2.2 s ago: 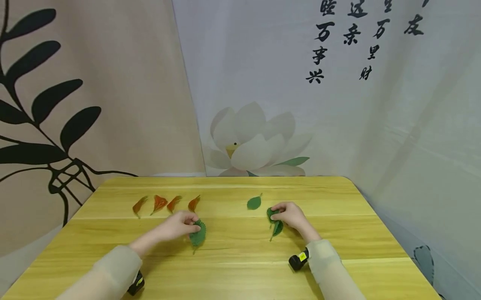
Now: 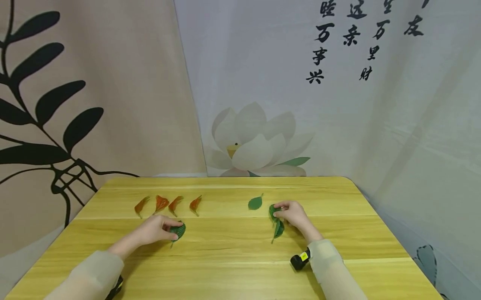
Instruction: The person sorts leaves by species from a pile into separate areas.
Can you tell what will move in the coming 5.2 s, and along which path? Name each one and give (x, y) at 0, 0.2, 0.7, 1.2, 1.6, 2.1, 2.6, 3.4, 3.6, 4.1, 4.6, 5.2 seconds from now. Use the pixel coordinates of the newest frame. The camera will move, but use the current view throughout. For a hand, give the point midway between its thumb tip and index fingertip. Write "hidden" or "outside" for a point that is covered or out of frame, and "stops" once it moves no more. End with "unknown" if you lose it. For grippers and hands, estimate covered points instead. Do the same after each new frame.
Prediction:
dark green oval leaf: (274, 212) (274, 212) (263, 208) (237, 214) (219, 220) (203, 228) (197, 230) (197, 231) (196, 230) (196, 230) (196, 230) hidden
right hand: (268, 210) (268, 209) (257, 208) (231, 213) (213, 219) (197, 226) (191, 229) (191, 230) (190, 227) (207, 212) (272, 210) (280, 225)

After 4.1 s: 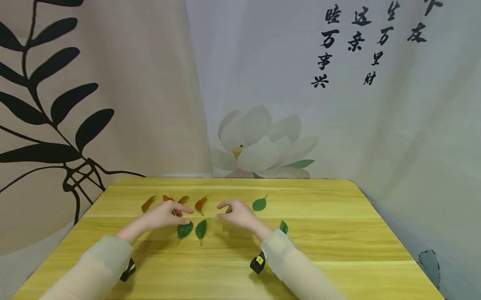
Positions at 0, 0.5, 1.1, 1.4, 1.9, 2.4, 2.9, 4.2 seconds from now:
left hand: (188, 216) (228, 212) (256, 209) (257, 208) (256, 208) (259, 204) stops
right hand: (212, 212) (276, 211) (284, 226) (279, 225) (276, 225) (276, 226) (278, 220) (283, 218)

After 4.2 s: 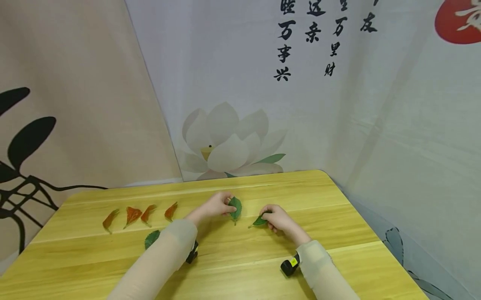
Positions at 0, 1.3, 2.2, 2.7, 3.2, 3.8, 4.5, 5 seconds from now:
lighter green oval leaf: (235, 208) (235, 211) (234, 209) (224, 207) (211, 217) (197, 227) (192, 236) (191, 236)
left hand: (232, 206) (233, 207) (231, 204) (222, 201) (208, 212) (195, 223) (189, 234) (188, 236)

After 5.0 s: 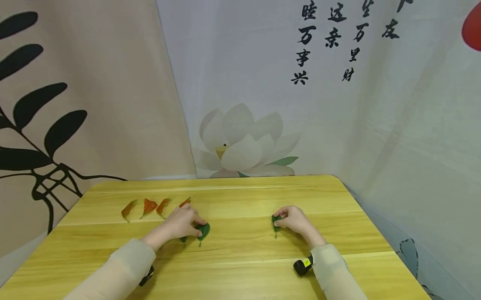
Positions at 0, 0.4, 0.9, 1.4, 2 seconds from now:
narrow curled green leaf: (277, 223) (260, 222) (235, 225) (225, 230) (222, 227)
right hand: (269, 220) (253, 218) (227, 222) (217, 227) (216, 226)

